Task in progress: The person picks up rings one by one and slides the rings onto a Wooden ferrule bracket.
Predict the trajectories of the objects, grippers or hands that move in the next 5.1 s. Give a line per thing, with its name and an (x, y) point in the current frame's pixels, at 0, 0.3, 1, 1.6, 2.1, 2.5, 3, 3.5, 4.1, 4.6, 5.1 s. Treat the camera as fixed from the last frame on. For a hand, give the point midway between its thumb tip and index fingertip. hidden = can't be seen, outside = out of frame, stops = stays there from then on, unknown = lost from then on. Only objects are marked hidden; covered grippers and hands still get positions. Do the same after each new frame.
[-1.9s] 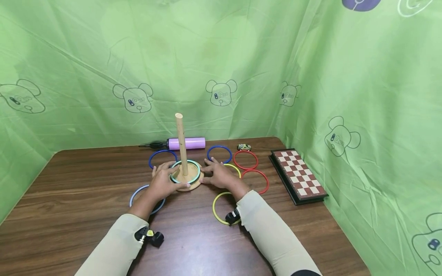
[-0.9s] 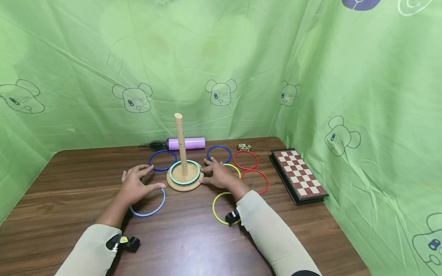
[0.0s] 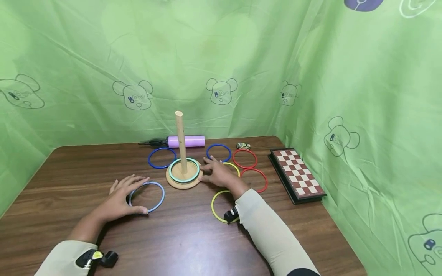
light blue ring: (146, 197) (146, 197) (146, 196) (145, 191) (141, 184) (138, 170) (137, 151) (140, 128) (149, 109) (167, 113) (173, 130)
left hand: (145, 196) (141, 201) (141, 200) (138, 196) (135, 187) (131, 173) (131, 154) (134, 130) (145, 112) (161, 114) (164, 130)

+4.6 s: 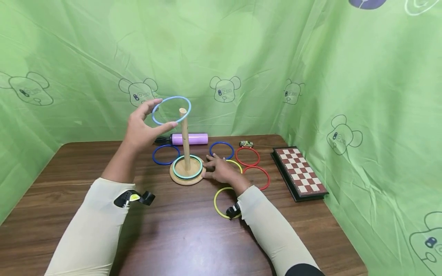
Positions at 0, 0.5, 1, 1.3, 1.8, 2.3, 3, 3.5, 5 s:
light blue ring: (171, 111) (177, 128) (183, 142) (185, 149) (186, 160) (187, 164) stops
left hand: (165, 112) (169, 128) (176, 142) (179, 150) (180, 161) (180, 165) (181, 166) (181, 166) (159, 159)

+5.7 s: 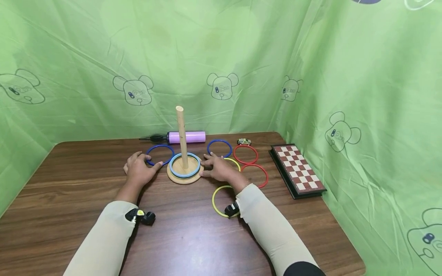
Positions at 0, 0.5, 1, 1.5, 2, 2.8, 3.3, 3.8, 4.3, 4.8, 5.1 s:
dark blue ring: (160, 155) (160, 155) (159, 156) (155, 153) (153, 148) (151, 133) (149, 121) (148, 105) (167, 110) (179, 127) (181, 141)
left hand: (153, 161) (156, 159) (154, 159) (150, 155) (148, 151) (143, 138) (141, 126) (139, 111) (156, 116) (169, 132) (173, 144)

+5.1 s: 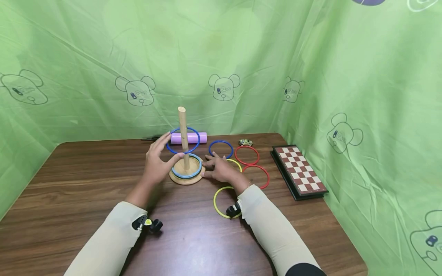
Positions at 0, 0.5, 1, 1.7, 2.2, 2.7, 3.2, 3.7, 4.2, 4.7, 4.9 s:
dark blue ring: (183, 141) (186, 154) (187, 159) (187, 162) stops
left hand: (174, 145) (177, 156) (178, 163) (178, 165) (177, 165) (178, 166) (177, 166) (172, 168) (172, 173) stops

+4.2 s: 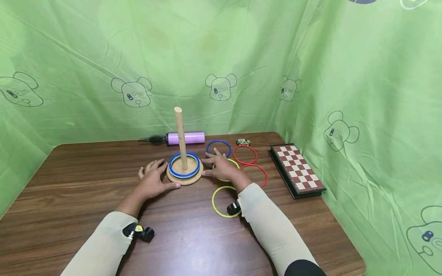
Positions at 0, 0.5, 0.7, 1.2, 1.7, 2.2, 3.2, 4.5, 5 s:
dark blue ring: (219, 150) (219, 150) (219, 150) (219, 150) (219, 150) (219, 150) (219, 150) (220, 140) (212, 132)
right hand: (199, 167) (204, 163) (207, 160) (213, 151) (221, 147) (221, 149) (223, 152) (223, 142) (216, 134)

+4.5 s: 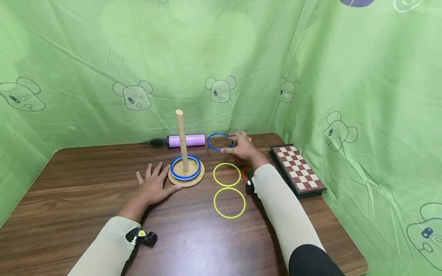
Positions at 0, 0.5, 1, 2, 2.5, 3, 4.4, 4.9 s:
dark blue ring: (220, 142) (213, 133) (206, 129) (207, 112) (196, 107) (187, 120) (187, 157) (186, 161)
right hand: (223, 144) (216, 136) (210, 133) (211, 115) (201, 111) (192, 123) (191, 158) (189, 162)

